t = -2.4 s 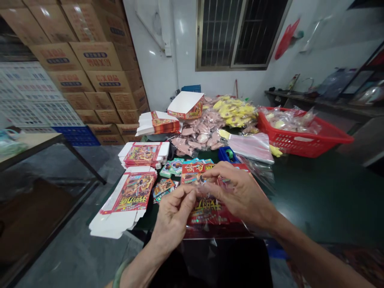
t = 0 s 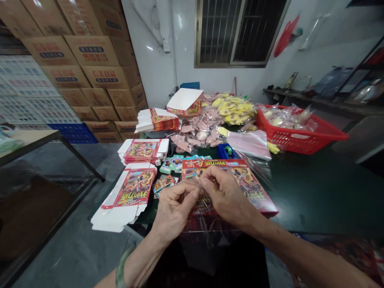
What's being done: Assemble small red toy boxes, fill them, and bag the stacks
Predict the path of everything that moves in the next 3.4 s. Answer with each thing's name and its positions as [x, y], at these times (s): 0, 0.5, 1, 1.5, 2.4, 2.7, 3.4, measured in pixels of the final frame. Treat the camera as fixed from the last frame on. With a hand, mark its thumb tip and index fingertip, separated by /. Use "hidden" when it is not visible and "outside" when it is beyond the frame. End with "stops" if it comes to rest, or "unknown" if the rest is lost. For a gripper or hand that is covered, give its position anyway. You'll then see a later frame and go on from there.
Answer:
clear plastic bag: [207, 216] [216, 211] [212, 212] [208, 213] [216, 202] [216, 207] [212, 198]
left hand: [201, 193]/[204, 201] [196, 190]/[200, 192] [194, 190]/[199, 190] [197, 192]/[202, 193] [181, 172]/[177, 160] [191, 177]/[190, 187] [172, 173]/[169, 184]
right hand: [207, 175]/[208, 182] [240, 162]/[236, 160] [211, 190]/[209, 194] [203, 186]/[206, 194] [212, 171]/[220, 188] [215, 169]/[218, 188] [236, 187]/[242, 187]

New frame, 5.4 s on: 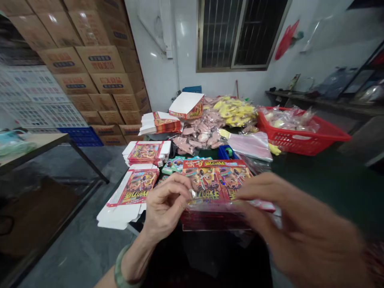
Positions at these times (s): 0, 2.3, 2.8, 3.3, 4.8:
clear plastic bag: [217, 213] [215, 203] [223, 211] [232, 209] [220, 186]
left hand: [189, 195]/[190, 202] [173, 176]/[171, 170] [186, 175]/[183, 169] [195, 177]/[190, 171] [188, 163]/[185, 168]

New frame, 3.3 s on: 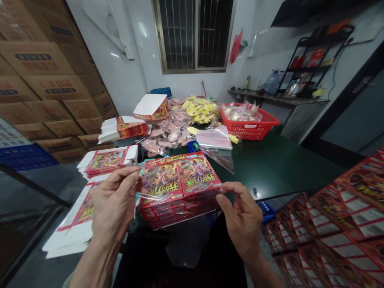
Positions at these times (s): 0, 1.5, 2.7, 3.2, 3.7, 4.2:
clear plastic bag: [179, 196] [180, 180] [181, 179] [180, 179] [181, 181] [181, 183]
left hand: [142, 175]/[138, 170] [147, 164]/[145, 169] [148, 161]/[146, 170] [145, 151]/[143, 160] [146, 152]/[143, 161] [147, 157]/[145, 165]
right hand: [219, 194]/[221, 189] [196, 150]/[202, 152] stops

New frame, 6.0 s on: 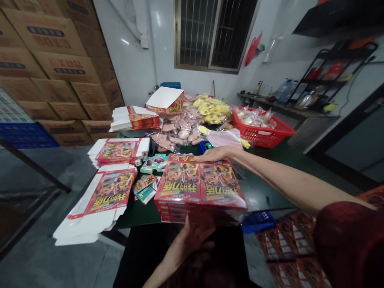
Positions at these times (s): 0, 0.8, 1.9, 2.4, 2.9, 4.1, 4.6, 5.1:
stack of red toy boxes: [200, 188] [191, 193] [193, 192] [193, 192] [193, 192] [189, 199] [188, 200] [192, 191]
clear plastic bag: [202, 190] [190, 194] [188, 179] [198, 182] [197, 183] [188, 185] [189, 183] [193, 177]
translucent adhesive backing strip: hidden hidden hidden [188, 132] [233, 175] hidden hidden hidden

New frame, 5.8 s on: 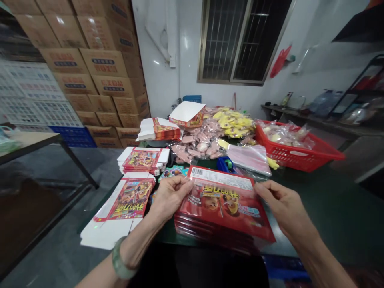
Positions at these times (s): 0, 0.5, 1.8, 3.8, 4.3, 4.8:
clear plastic bag: [223, 206] [217, 209] [202, 206] hidden hidden [223, 197]
left hand: [197, 181]/[195, 191] [195, 171]/[191, 182] [189, 188]/[190, 192] unknown
right hand: [257, 185]/[260, 195] [188, 185]/[193, 191] [196, 194]/[195, 194] outside [269, 200]/[268, 204] [264, 193]/[266, 202]

